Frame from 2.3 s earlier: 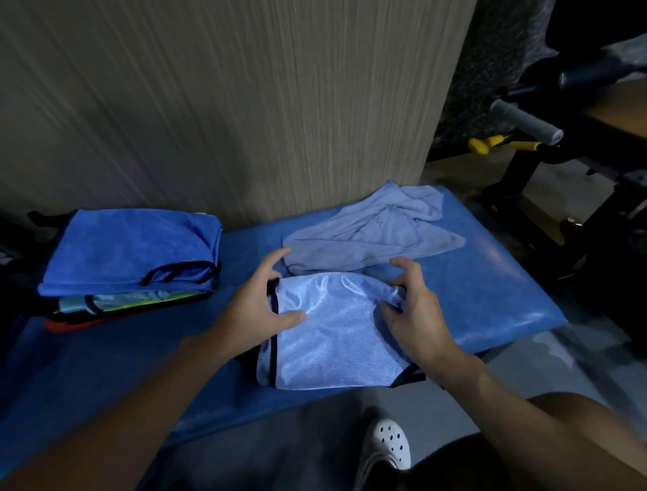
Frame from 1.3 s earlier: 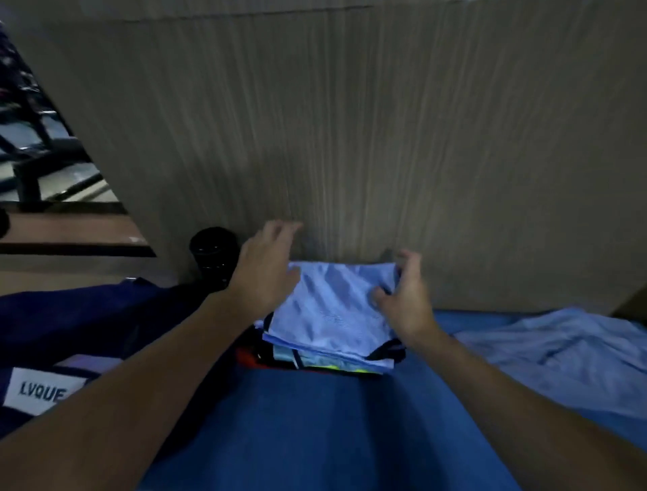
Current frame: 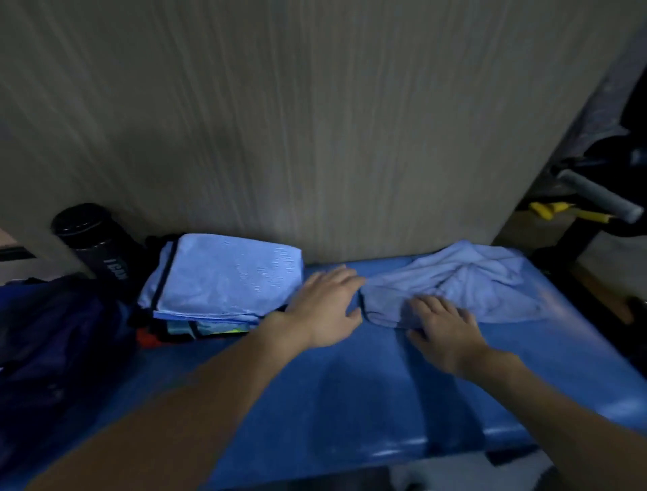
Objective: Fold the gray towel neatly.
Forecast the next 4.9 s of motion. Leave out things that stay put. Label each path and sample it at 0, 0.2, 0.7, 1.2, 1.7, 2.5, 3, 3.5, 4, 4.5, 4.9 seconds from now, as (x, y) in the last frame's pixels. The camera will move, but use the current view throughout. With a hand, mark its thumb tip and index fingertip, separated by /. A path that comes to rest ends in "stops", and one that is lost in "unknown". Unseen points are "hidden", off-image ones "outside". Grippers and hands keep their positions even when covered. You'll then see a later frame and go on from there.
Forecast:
gray towel: (455, 285) (448, 296) (440, 322) (414, 339) (392, 343) (384, 344) (419, 364) (411, 393) (426, 375) (445, 278) (437, 326)
left hand: (359, 306)/(363, 274) (392, 343)/(390, 298) (412, 344)/(387, 346) (368, 339)/(351, 361) (334, 340)/(323, 359) (322, 329)/(313, 350) (340, 284)/(337, 293) (372, 381)/(341, 410) (329, 323)/(341, 298) (314, 227)/(333, 179) (286, 211)/(291, 173)
right hand: (409, 326)/(407, 297) (418, 346)/(411, 314) (471, 356)/(476, 324) (448, 381)/(455, 391) (444, 364)/(444, 359) (458, 335)/(466, 349) (538, 332)/(547, 309) (478, 380)/(491, 369) (544, 336)/(537, 326) outside outside

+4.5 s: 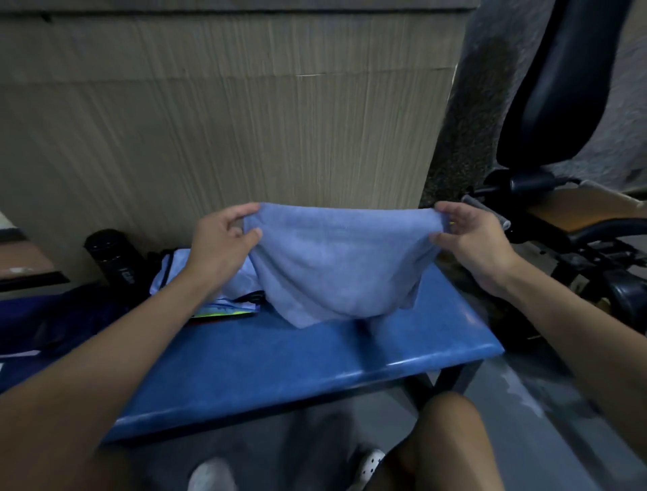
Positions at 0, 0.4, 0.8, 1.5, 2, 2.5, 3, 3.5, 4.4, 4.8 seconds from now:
gray towel: (342, 261) (327, 288) (340, 291) (380, 290) (377, 249) (362, 329) (360, 344) (354, 355) stops
left hand: (259, 231)/(265, 207) (242, 222)/(245, 205) (252, 204)/(251, 198) (292, 209)/(291, 214) (295, 223)/(303, 243) (322, 319)/(325, 325) (338, 324)/(339, 325) (326, 324)/(322, 312) (319, 314)/(313, 313) (321, 314)/(314, 311)
right hand: (432, 237)/(434, 208) (444, 219)/(441, 221) (449, 227)/(452, 201) (489, 226)/(492, 229) (463, 249)/(464, 248) (447, 357)/(425, 347) (398, 325)/(404, 332) (408, 324)/(409, 315) (412, 324)/(420, 317) (412, 329)/(418, 323)

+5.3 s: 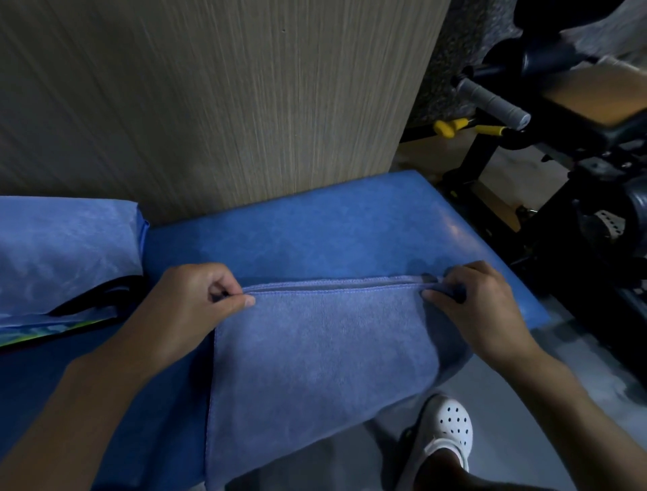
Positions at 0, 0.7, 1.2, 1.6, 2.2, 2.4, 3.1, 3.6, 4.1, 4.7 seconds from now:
gray towel: (326, 364) (324, 364) (344, 370) (393, 429) hidden hidden (387, 41) (344, 383) (333, 329) (331, 318)
left hand: (252, 300)/(240, 304) (249, 304)/(238, 305) (235, 321)/(218, 322) (166, 326)/(86, 351) unknown
right hand: (423, 294)/(445, 296) (413, 301)/(436, 301) (475, 288)/(486, 297) (629, 262)/outside unknown

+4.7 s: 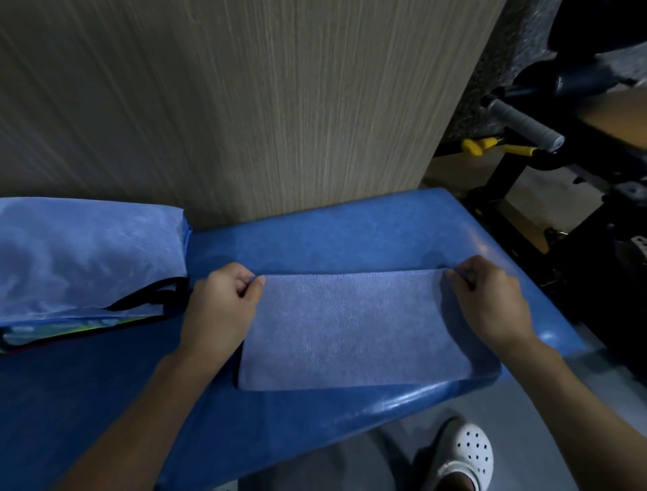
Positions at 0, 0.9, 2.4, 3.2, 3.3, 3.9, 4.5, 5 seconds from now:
gray towel: (359, 329) (366, 329) (335, 364) (335, 356) (338, 356) (338, 363) (339, 360) (337, 345)
left hand: (260, 277)/(256, 288) (318, 334)/(313, 286) (296, 283)/(275, 299) (277, 257)/(280, 256) (282, 263)/(285, 254) (282, 298)/(287, 298) (299, 292)/(291, 260) (295, 292)/(298, 249)
right hand: (449, 272)/(456, 280) (423, 313)/(441, 287) (350, 274)/(374, 248) (366, 262)/(374, 259) (365, 267)/(376, 257) (379, 289)/(368, 286) (363, 295)/(368, 265) (368, 291)/(371, 261)

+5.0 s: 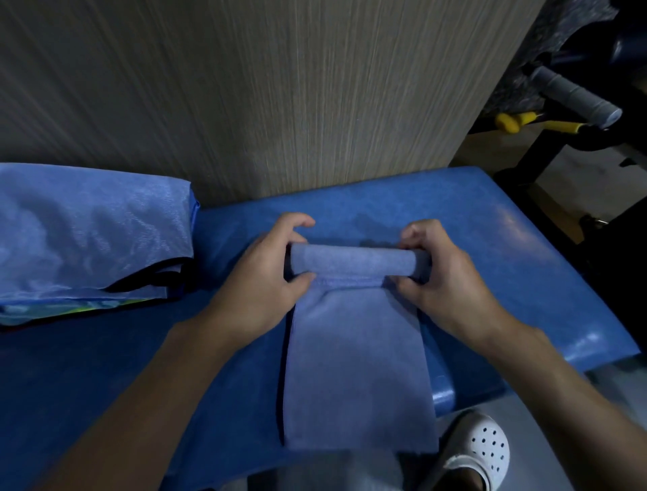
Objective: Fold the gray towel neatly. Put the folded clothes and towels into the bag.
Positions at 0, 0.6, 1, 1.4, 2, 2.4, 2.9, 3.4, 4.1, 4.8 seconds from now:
gray towel: (358, 339) (357, 349) (357, 318) (359, 323) (363, 330) (248, 327) outside outside outside outside
left hand: (312, 278)/(317, 231) (334, 311)/(333, 267) (328, 298)/(334, 260) (342, 320)/(333, 306) (351, 351)/(359, 312) (221, 374)/(222, 319) outside outside outside outside
right hand: (393, 280)/(399, 247) (393, 298)/(403, 293) (390, 299)/(390, 254) (392, 306)/(399, 308) (380, 343)/(393, 249) (249, 337)/(317, 243) outside outside outside outside

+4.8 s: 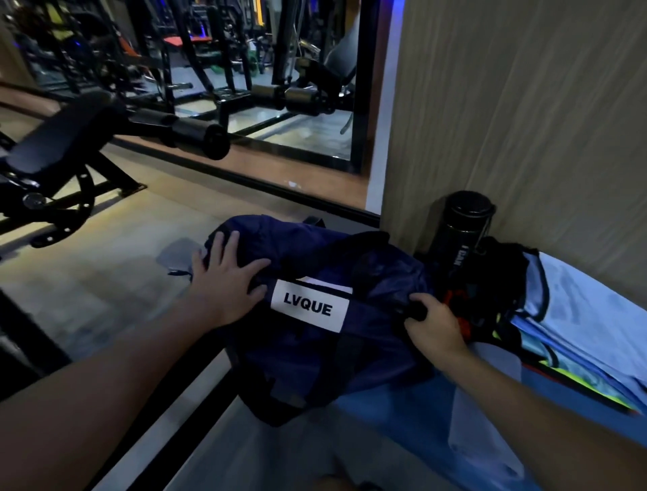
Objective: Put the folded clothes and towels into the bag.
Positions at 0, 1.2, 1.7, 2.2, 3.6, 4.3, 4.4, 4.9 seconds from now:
light purple vest with black trim: (591, 317) (591, 317) (591, 317) (591, 317) (591, 317) (591, 317) (591, 317) (578, 321)
navy LVQUE duffel bag: (313, 309) (319, 286) (443, 247) outside outside outside stops
left hand: (267, 283)/(268, 254) (214, 241)/(185, 168) (363, 167)/(304, 1) outside outside (630, 340)/(599, 318) (614, 346)/(582, 327) (597, 354)/(565, 318)
right hand: (407, 320)/(408, 295) (465, 277)/(471, 226) outside unknown

